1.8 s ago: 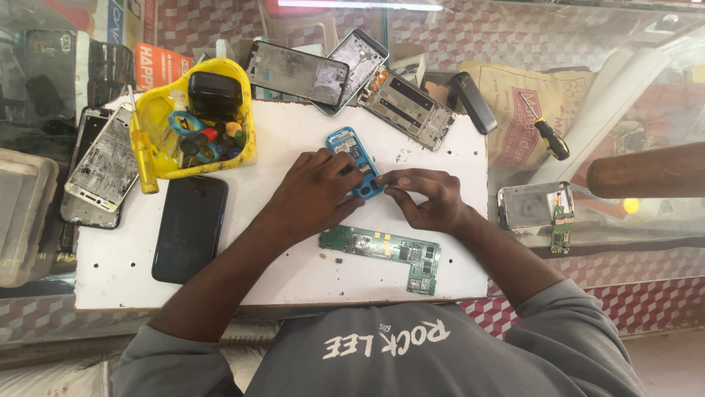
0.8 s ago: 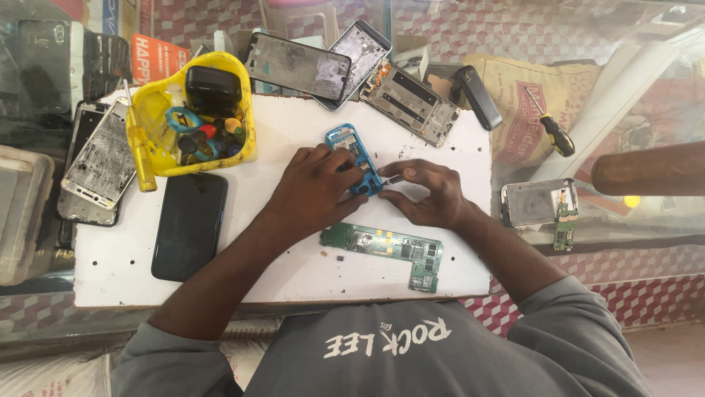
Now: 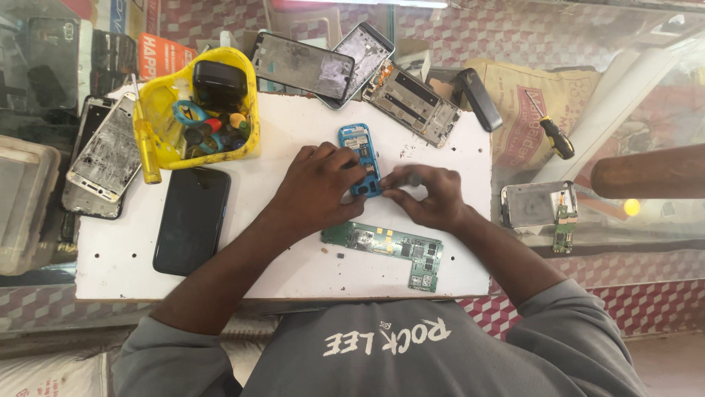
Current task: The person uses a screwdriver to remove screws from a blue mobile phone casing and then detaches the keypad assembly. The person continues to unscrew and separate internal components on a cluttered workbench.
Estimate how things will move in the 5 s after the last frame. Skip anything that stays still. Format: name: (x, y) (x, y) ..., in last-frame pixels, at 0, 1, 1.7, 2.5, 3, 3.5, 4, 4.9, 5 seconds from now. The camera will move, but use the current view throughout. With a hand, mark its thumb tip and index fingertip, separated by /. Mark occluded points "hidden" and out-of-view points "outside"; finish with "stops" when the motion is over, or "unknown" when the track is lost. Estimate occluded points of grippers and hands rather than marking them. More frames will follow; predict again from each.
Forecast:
blue phone casing: (359, 160) (370, 173) stops
left hand: (359, 203)/(360, 179) (370, 218)/(372, 182) (365, 218)/(368, 185) (361, 217)/(359, 195) (361, 216)/(359, 193) (362, 216)/(360, 193) (361, 216)/(360, 194) (368, 218)/(365, 192) (370, 219)/(364, 193)
right hand: (383, 192)/(395, 169) (390, 183)/(417, 156) (388, 186)/(414, 170) (386, 191)/(411, 170) (386, 190)/(410, 168) (385, 190)/(408, 170) (388, 190)/(411, 169) stops

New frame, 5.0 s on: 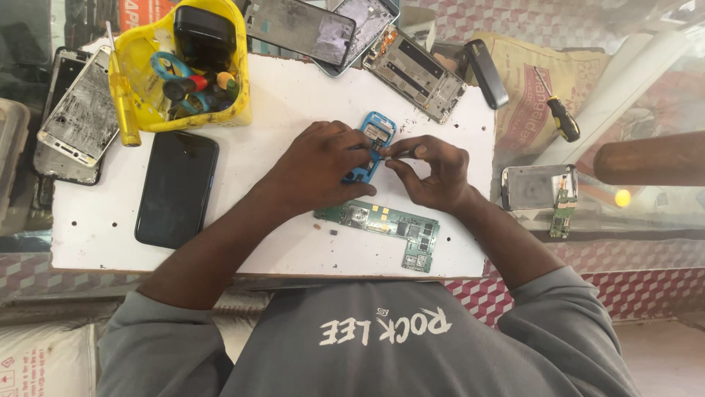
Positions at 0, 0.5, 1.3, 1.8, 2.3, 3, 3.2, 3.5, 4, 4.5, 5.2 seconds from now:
small dark precision screwdriver: (403, 154) (411, 150) (421, 146) (426, 132) (429, 125) (421, 133) (418, 131) (420, 127) (431, 117) stops
left hand: (368, 195)/(363, 168) (369, 194)/(365, 166) (370, 194)/(367, 165) (366, 193)/(364, 164) (358, 191)/(369, 161) (356, 192)/(366, 164) (355, 190)/(365, 163) (354, 186)/(364, 163) (361, 181)/(369, 157) stops
right hand: (391, 164)/(417, 144) (400, 160)/(431, 142) (405, 158)/(442, 139) (414, 146)/(454, 120) (415, 139)/(453, 112) (403, 144)/(437, 125) (403, 142)/(435, 118) (404, 141)/(436, 113) (415, 132)/(449, 104) stops

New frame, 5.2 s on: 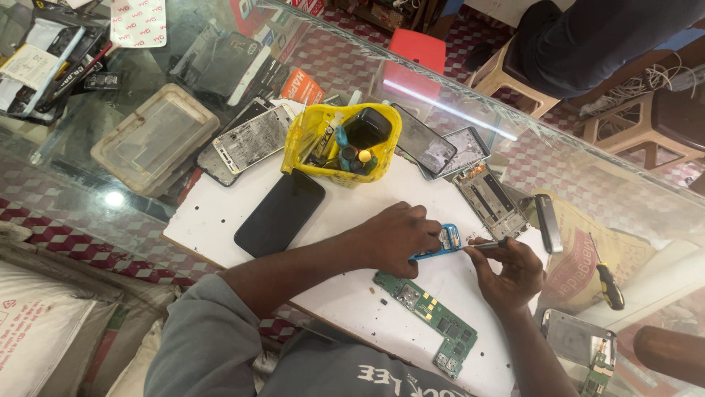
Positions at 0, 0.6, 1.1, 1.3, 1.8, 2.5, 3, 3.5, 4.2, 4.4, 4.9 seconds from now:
small dark precision screwdriver: (486, 245) (482, 248) (475, 252) (476, 249) (477, 250) (476, 249) (475, 249) (472, 250) (470, 250) (468, 252) (465, 257)
right hand: (472, 252)/(510, 239) (468, 256)/(500, 241) (465, 258)/(493, 244) (462, 257)/(498, 242) (457, 258)/(497, 245) (458, 256)/(495, 243) (456, 258)/(494, 244) (456, 258)/(490, 244) (453, 261)/(488, 246) (451, 260)/(484, 249) (453, 262)/(482, 254)

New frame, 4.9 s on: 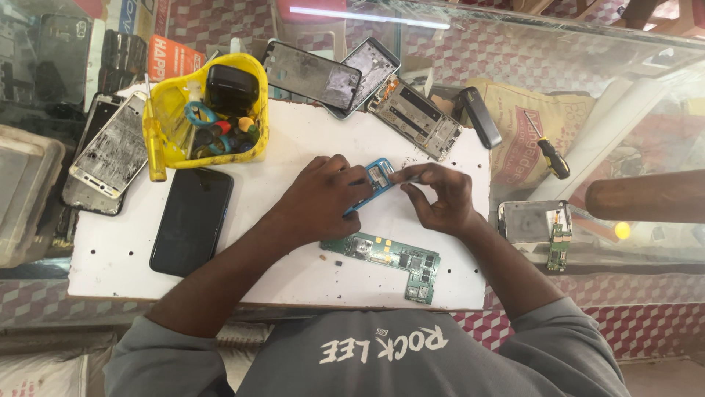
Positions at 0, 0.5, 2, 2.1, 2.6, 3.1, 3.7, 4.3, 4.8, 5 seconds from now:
small dark precision screwdriver: (411, 180) (415, 171) (413, 181) (413, 175) (411, 176) (415, 179) (412, 178) (419, 178) (422, 177) (433, 177)
right hand: (403, 189)/(424, 172) (402, 187)/(433, 162) (395, 195)/(425, 172) (393, 195)/(428, 169) (395, 193)/(425, 168) (399, 189)/(429, 165) (398, 188)/(428, 164) (406, 190)/(436, 172) (408, 190)/(447, 168) (412, 187)/(456, 171)

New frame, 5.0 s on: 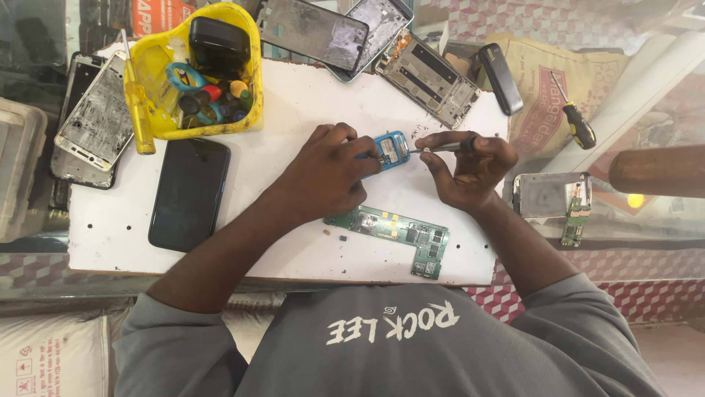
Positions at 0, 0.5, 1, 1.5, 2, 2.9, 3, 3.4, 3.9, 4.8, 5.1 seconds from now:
blue phone casing: (379, 154) (381, 162) (378, 164) (376, 163) (372, 162) stops
small dark precision screwdriver: (446, 147) (451, 131) (434, 135) (425, 139) (424, 137) (411, 134) (410, 135) (409, 130) (410, 143) (407, 142) (413, 139)
left hand: (357, 187)/(375, 170) (351, 188)/(370, 178) (348, 186)/(371, 174) (346, 187)/(367, 174) (343, 186)/(365, 169) (342, 186)/(362, 168) (344, 186)/(363, 167) (354, 182)/(363, 166) stops
right hand: (423, 157)/(473, 140) (430, 144)/(476, 119) (418, 148)/(459, 120) (410, 150)/(443, 130) (406, 149)/(438, 126) (402, 148)/(423, 124) (400, 150)/(421, 124) (397, 148)/(419, 120) (396, 154)/(413, 132) (398, 153)/(414, 134) (397, 152)/(424, 129)

